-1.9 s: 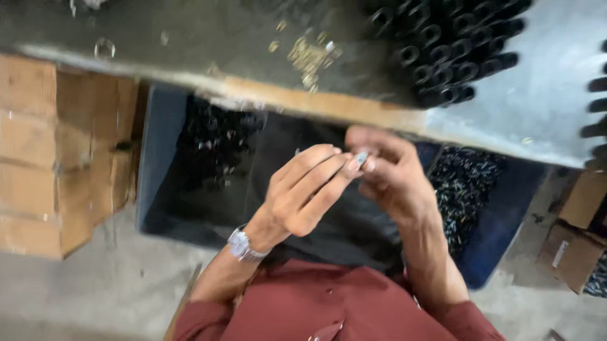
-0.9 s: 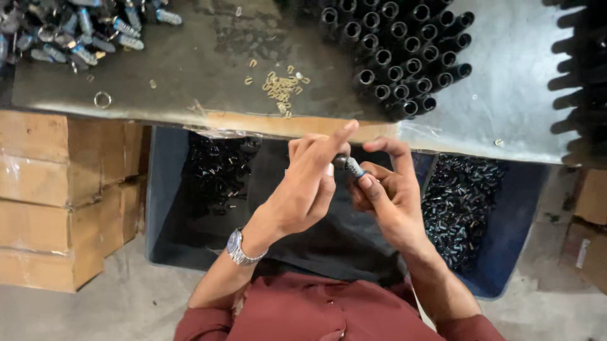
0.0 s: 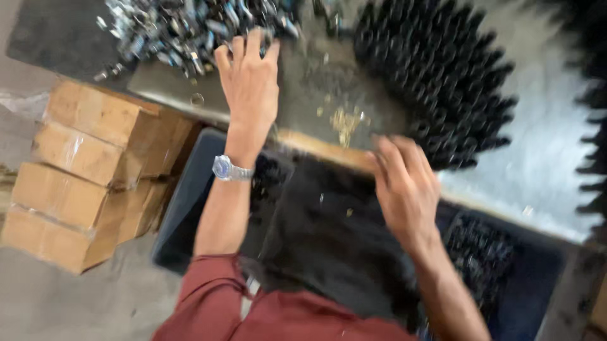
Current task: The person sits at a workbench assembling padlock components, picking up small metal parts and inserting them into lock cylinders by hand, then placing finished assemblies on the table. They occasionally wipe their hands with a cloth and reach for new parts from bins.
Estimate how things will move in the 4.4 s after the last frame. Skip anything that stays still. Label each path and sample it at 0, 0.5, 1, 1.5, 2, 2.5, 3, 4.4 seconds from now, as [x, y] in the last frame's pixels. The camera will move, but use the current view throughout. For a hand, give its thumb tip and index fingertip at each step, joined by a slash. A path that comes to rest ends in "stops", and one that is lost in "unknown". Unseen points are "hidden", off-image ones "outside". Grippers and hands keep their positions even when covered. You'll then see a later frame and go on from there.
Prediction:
silver and blue lock cylinder with keys: hidden [360, 180] [379, 201] [427, 217] [428, 218] [395, 204] [370, 217] hidden
black tubular lock housing: hidden hidden hidden hidden [402, 193] [376, 194] hidden hidden
left hand: [265, 64]/[275, 41] [351, 181]/[361, 170] [375, 208]/[373, 207] [405, 165]/[405, 158] [403, 203]/[394, 192] [373, 206]/[371, 174] [364, 226]/[390, 193] [364, 201]/[371, 202]
right hand: [373, 157]/[378, 140] [389, 192]/[384, 180] [393, 202]/[399, 200] [428, 224]/[434, 212] [442, 207]/[421, 213] [401, 217]/[404, 206] [378, 220]/[393, 207] [387, 199]/[393, 197]

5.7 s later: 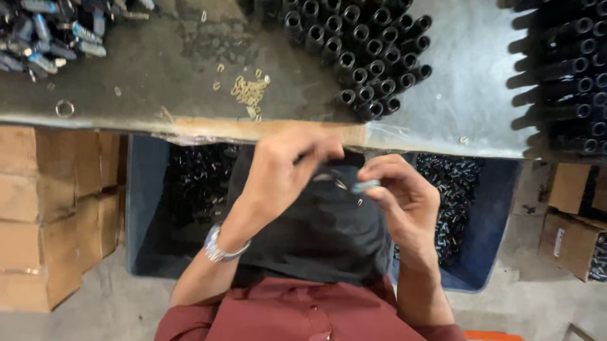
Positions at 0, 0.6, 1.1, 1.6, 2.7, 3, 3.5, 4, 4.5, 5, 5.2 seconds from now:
silver and blue lock cylinder with keys: [365, 186] [336, 173] hidden hidden hidden hidden hidden hidden hidden hidden hidden
silver and blue lock cylinder with keys: hidden hidden hidden hidden [189, 119] [177, 116] [281, 153] [319, 163] [346, 162] [337, 149] [331, 145]
black tubular lock housing: hidden hidden hidden hidden hidden hidden hidden hidden hidden [237, 21] [282, 155]
left hand: [330, 148]/[336, 143] [314, 176]/[316, 134] [203, 186]/[211, 165] unknown
right hand: [367, 190]/[368, 176] [349, 177]/[347, 166] [280, 152]/[275, 135] [293, 119]/[284, 96] [314, 133]/[305, 113] [299, 145]/[295, 128] [347, 154]/[346, 143] [334, 166]/[337, 158] [354, 159]/[348, 154] [343, 162]/[340, 145] [345, 154]/[341, 146]

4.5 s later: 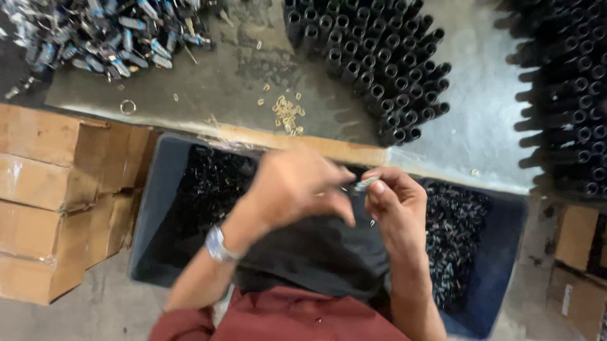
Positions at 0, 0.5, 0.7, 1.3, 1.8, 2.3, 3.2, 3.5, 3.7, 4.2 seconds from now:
silver and blue lock cylinder with keys: [365, 184] [359, 170] [354, 166] [334, 203] hidden hidden hidden hidden hidden hidden
black tubular lock housing: hidden [290, 54] [312, 169] hidden hidden hidden hidden hidden hidden hidden
silver and blue lock cylinder with keys: hidden hidden hidden hidden hidden [232, 121] [343, 192] [379, 183] [363, 173] [341, 198]
black tubular lock housing: hidden hidden hidden hidden hidden hidden hidden [298, 40] [324, 114] hidden
left hand: [333, 184]/[336, 161] [304, 65]/[291, 45] [330, 166]/[306, 169] [325, 201]/[336, 174] [220, 128]/[226, 119] [241, 132]/[233, 119] [322, 184]/[323, 181] [318, 42]/[305, 23] [322, 113]/[326, 92] [328, 196]/[348, 159]
right hand: [373, 181]/[367, 177] [364, 182]/[362, 167] [366, 174]/[363, 168] [319, 196]/[325, 188] [304, 153]/[305, 129] [336, 170]/[339, 163] [350, 194]/[350, 185] [382, 182]/[374, 171] [371, 181]/[365, 166] [349, 208]/[349, 205]

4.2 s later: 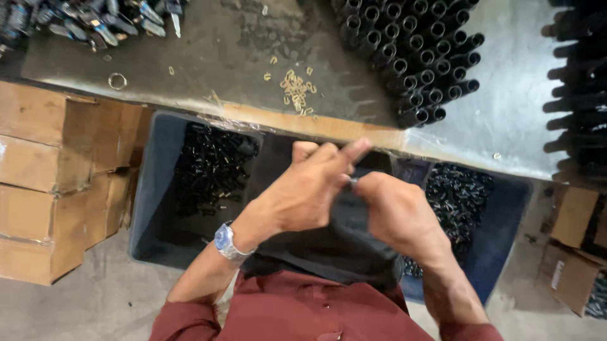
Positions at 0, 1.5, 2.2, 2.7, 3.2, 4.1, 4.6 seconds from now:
silver and blue lock cylinder with keys: hidden [245, 83] [345, 162] [349, 183] [387, 153] [366, 149] [338, 190]
left hand: [340, 180]/[364, 141] [241, 91]/[222, 73] [337, 175]/[334, 162] [340, 205]/[347, 192] outside [337, 148]/[324, 140] [334, 198]/[345, 176]
right hand: [360, 192]/[361, 189] [369, 155]/[365, 141] [354, 165]/[361, 162] [360, 181]/[352, 169] [388, 163]/[380, 135] [376, 161]/[373, 153] [337, 194]/[346, 178]

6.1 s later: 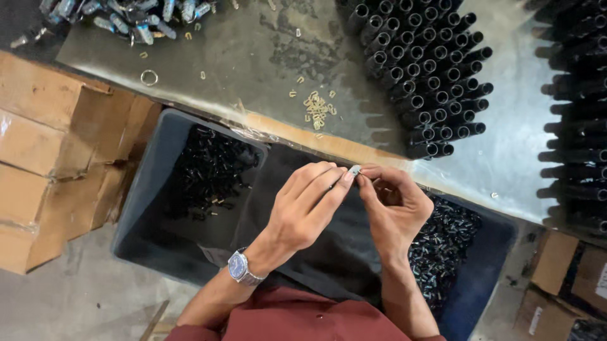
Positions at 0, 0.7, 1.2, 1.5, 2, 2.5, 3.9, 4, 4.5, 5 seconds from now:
silver and blue lock cylinder with keys: [353, 171] [390, 187] [373, 177] [357, 193] hidden hidden hidden hidden hidden hidden
black tubular lock housing: hidden outside [357, 163] [344, 186] hidden hidden hidden hidden hidden hidden
silver and blue lock cylinder with keys: hidden hidden hidden hidden hidden hidden [368, 188] [372, 195] [382, 219] [397, 212]
left hand: [342, 190]/[346, 173] outside [351, 170]/[371, 139] [344, 195]/[360, 153] [277, 188]/[287, 166] outside [357, 207]/[363, 194] [360, 209]/[367, 197] [245, 212]/[254, 213] [267, 251]/[281, 208]
right hand: [363, 178]/[369, 172] [397, 185]/[393, 173] [383, 186]/[382, 177] [371, 198]/[375, 192] [336, 186]/[338, 168] [348, 170]/[355, 156] [377, 193]/[384, 185] [376, 196]/[379, 183] [391, 221]/[390, 215] [403, 210]/[403, 201]

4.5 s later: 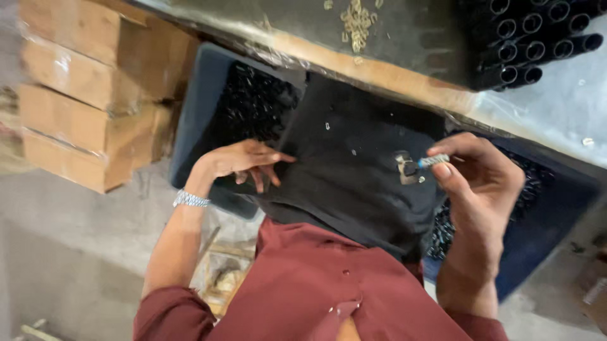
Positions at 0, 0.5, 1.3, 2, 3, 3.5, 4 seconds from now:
silver and blue lock cylinder with keys: [432, 162] [453, 154] [462, 118] hidden hidden hidden hidden
black tubular lock housing: hidden hidden outside [348, 140] hidden hidden hidden
silver and blue lock cylinder with keys: hidden hidden hidden hidden [279, 2] [399, 115] [410, 119]
left hand: [280, 150]/[290, 152] [299, 189]/[315, 146] outside [349, 144]/[363, 109] [290, 13]/outside [391, 129]/[387, 114] [386, 154]/[395, 115]
right hand: [443, 165]/[444, 157] [461, 153]/[462, 141] [463, 129]/[481, 93] [369, 143]/[373, 127] [404, 121]/[407, 107] [409, 123]/[419, 116] [423, 120]/[410, 112]

